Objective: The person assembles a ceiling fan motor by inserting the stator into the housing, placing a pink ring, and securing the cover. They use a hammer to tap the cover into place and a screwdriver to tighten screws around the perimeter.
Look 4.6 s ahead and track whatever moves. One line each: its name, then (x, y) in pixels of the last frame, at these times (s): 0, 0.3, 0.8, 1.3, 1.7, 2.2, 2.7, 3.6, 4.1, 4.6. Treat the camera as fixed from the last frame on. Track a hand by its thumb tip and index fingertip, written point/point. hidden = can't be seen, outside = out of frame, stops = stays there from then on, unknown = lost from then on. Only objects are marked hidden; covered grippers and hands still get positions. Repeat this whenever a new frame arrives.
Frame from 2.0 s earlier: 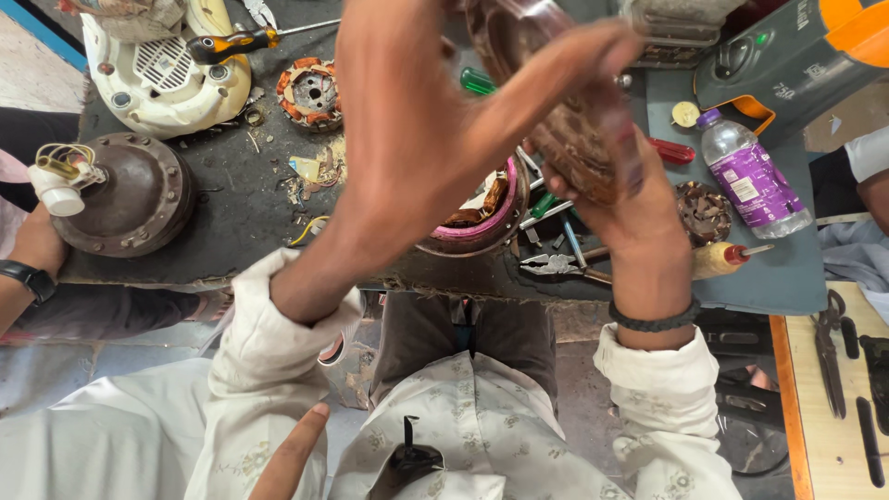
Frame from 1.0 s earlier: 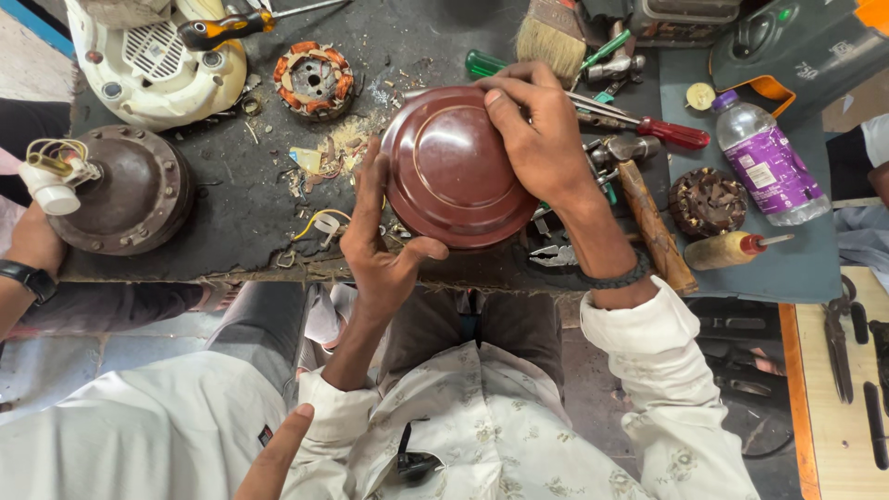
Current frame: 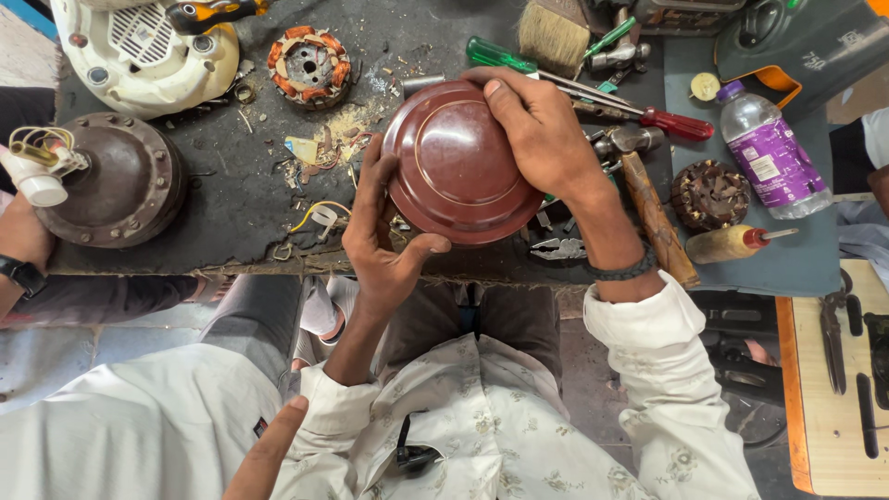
maroon domed motor cover: (461, 162) (460, 165) (463, 168) (465, 164) (606, 105) (662, 119) (552, 117) (629, 127) (637, 105) (724, 89)
maroon motor housing with stator and shaft: hidden hidden hidden hidden (573, 155) (629, 136) (531, 160) (607, 151) (610, 131) (647, 139)
left hand: (448, 246)/(386, 154) (469, 261)/(434, 177) (467, 228)/(479, 200) (477, 231)/(468, 171) (586, 177)/(596, 52) (629, 191)/(666, 74) (558, 200)/(555, 91) (626, 21)/(639, 42) outside unknown
right hand: (491, 84)/(467, 75) (493, 85)/(469, 77) (494, 88)/(466, 84) (497, 84)/(467, 82) (622, 40)/(588, 26) (600, 90)/(589, 89) (555, 49)/(524, 57) (575, 55)/(538, 54) (571, 27)/(531, 33) (571, 98)/(530, 101)

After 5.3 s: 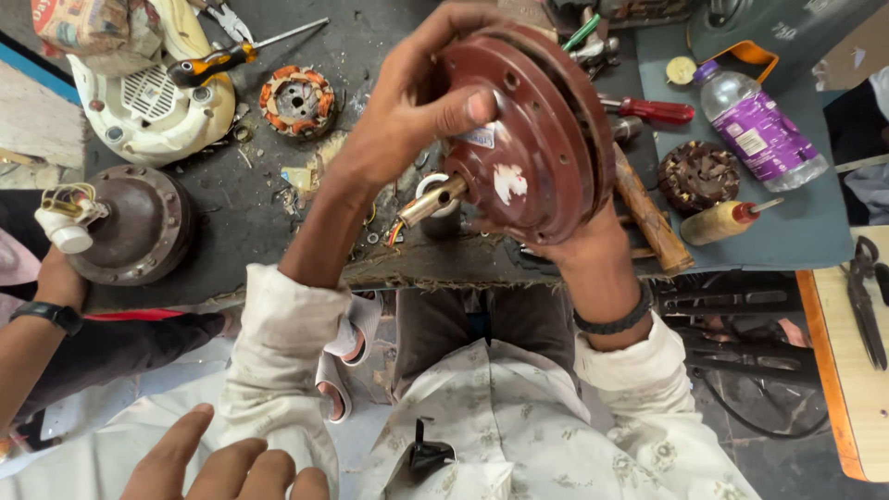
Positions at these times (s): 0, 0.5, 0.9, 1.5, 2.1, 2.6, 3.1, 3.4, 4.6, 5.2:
maroon domed motor cover: (576, 104) (517, 122) (486, 72) (488, 70) (462, 63) (457, 120) (440, 133) (434, 140) (441, 165) (443, 162)
maroon motor housing with stator and shaft: (514, 142) (501, 171) (480, 139) (492, 134) (472, 119) (467, 183) (454, 203) (450, 213) hidden hidden
ball-peen hammer with wooden handle: (642, 201) (642, 201) (642, 201) (642, 201) (642, 201) (642, 201) (642, 201) (642, 201) (620, 154) (631, 137)
left hand: (486, 113)/(499, 32) (468, 195)/(432, 85) (438, 161)/(380, 75) (494, 163)/(407, 72) (469, 141)/(381, 68) (469, 202)/(396, 143) (453, 198)/(406, 181) (429, 206)/(405, 197) (435, 222)/(428, 233) (435, 222)/(431, 227)
right hand: (515, 123)/(482, 136) (593, 80)/(523, 108) (638, 89)/(526, 85) (613, 68)/(539, 59) (565, 27)/(507, 51) (529, 68)/(480, 60) (495, 75)/(454, 83) (492, 78)/(453, 98) (597, 159)/(623, 130) (617, 144)/(632, 130)

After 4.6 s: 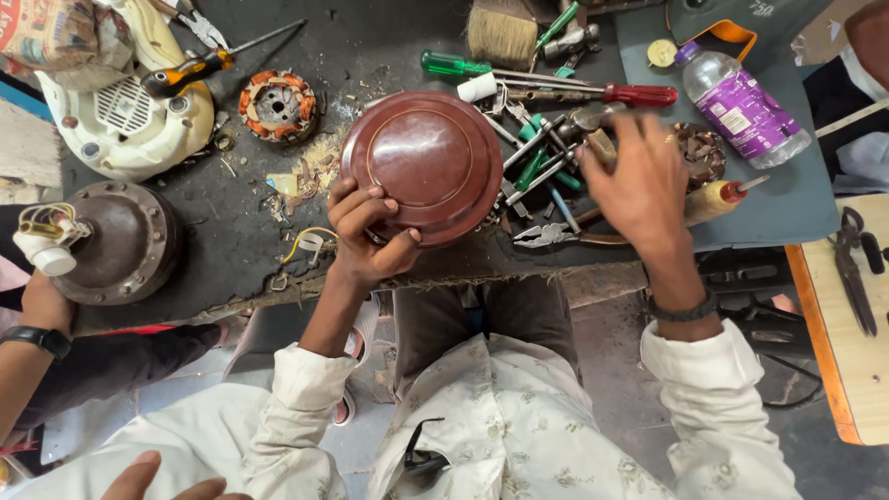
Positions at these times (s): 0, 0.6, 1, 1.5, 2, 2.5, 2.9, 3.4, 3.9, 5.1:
ball-peen hammer with wooden handle: (601, 146) (613, 126) (640, 82) (476, 87) (511, 77) (501, 99) (485, 131) (476, 153) (471, 155) (591, 123)
right hand: (579, 150)/(605, 119) (599, 133)/(614, 118) (602, 129)/(598, 53) (483, 144)/(487, 68) (519, 145)/(514, 86) (514, 154)/(505, 84) (490, 168)/(478, 110) (475, 185)/(450, 102) (466, 193)/(441, 115) (542, 141)/(557, 104)

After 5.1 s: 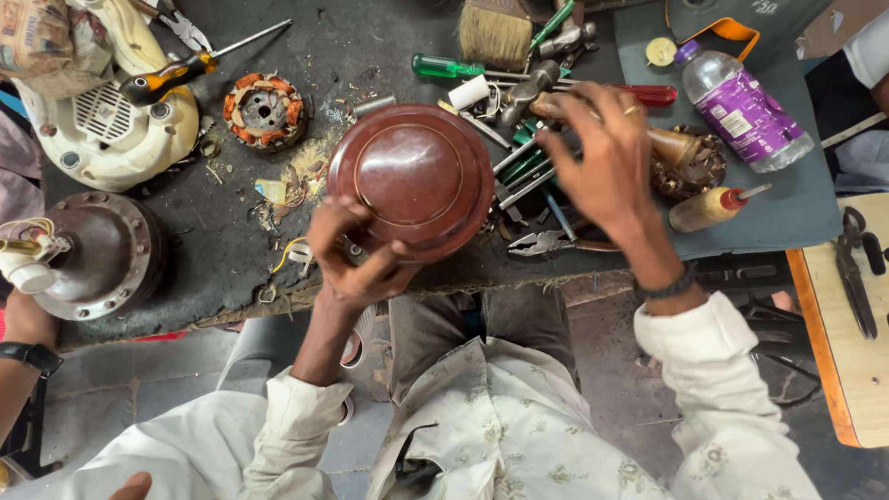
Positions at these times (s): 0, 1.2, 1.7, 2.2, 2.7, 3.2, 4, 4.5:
maroon domed motor cover: (411, 181) (356, 162) (318, 134) hidden hidden hidden hidden hidden
maroon motor housing with stator and shaft: hidden (393, 170) (364, 134) (411, 237) (429, 229) (423, 241) (416, 236) (413, 235)
thick dark metal pipe: hidden (406, 210) (436, 175) (475, 130) (796, 203) (807, 245) (784, 230) (759, 209)
small green screwdriver: (551, 24) (551, 24) (551, 24) (551, 24) (551, 24) (551, 24) (551, 24) (534, 38)
left hand: (420, 242)/(394, 238) (387, 198)/(353, 153) (371, 164)/(296, 118) (364, 216)/(374, 202) (376, 220)/(384, 216) (366, 227)/(362, 228) (437, 244)/(402, 192) (436, 242)/(400, 194)
right hand: (539, 141)/(555, 103) (381, 233)/(398, 174) (434, 195)/(420, 142) (440, 183)/(414, 158) (732, 201)/(833, 154) (820, 225)/(857, 225) (784, 209)/(783, 218) (804, 273)/(811, 276)

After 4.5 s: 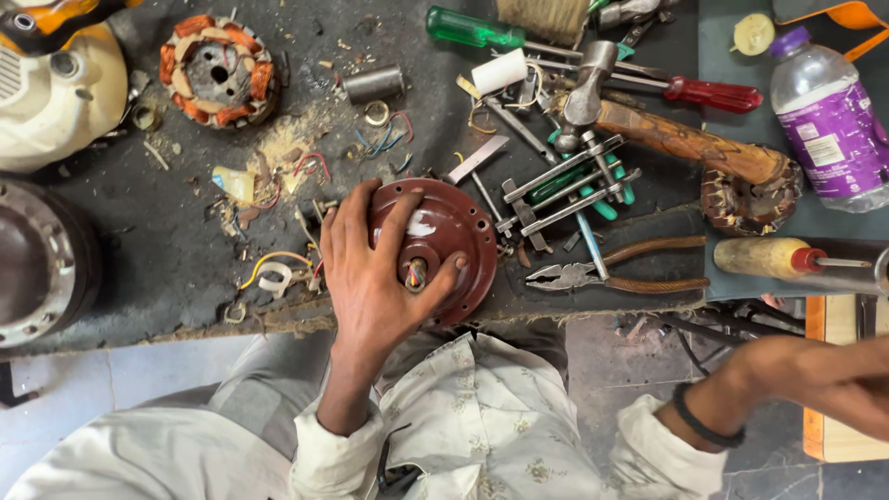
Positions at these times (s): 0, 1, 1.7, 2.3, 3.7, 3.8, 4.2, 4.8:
small green screwdriver: (703, 18) outside outside (583, 365) (544, 310) (559, 320) (576, 355) (600, 329)
left hand: (456, 260)/(413, 193) (464, 255)/(408, 192) (468, 250)/(425, 178) (459, 263)/(435, 185) (464, 260)/(438, 188) (462, 258)/(434, 184) (462, 256)/(437, 185) (465, 260)/(449, 181)
right hand: outside outside outside (565, 232)/(575, 186) (516, 227)/(514, 210) (532, 238)/(524, 220) (534, 262)/(531, 245) (554, 255)/(552, 236)

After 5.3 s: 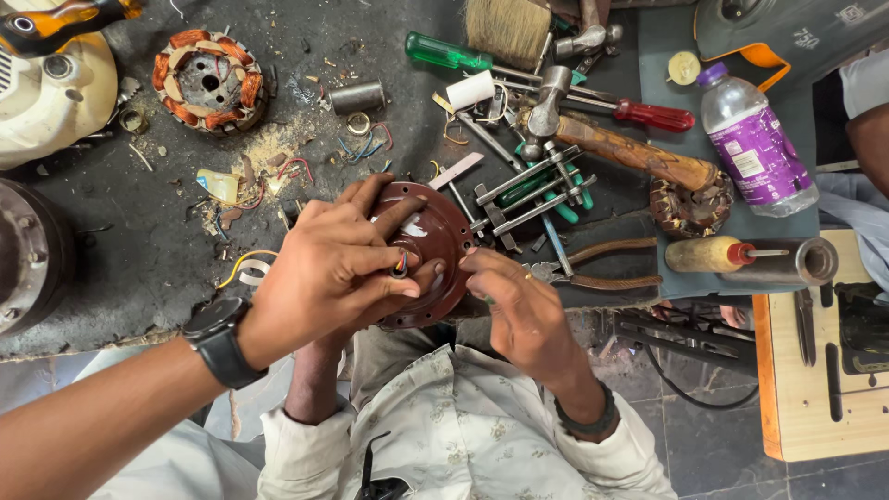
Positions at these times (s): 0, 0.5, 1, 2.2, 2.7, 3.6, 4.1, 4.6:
small green screwdriver: (506, 250) (500, 253) (512, 253) (492, 293) (487, 236) (592, 224) (560, 183) (560, 183)
left hand: (412, 297)/(404, 262) (414, 293)/(423, 264) (425, 273)/(405, 212) (433, 271)/(408, 209) (433, 270)/(410, 207) stops
right hand: (492, 289)/(480, 277) (495, 252)/(491, 237) (506, 250)/(503, 232) (480, 277)/(481, 267) (475, 234)/(476, 222) (577, 220)/(600, 207) (564, 248)/(569, 236) (510, 251)/(521, 238)

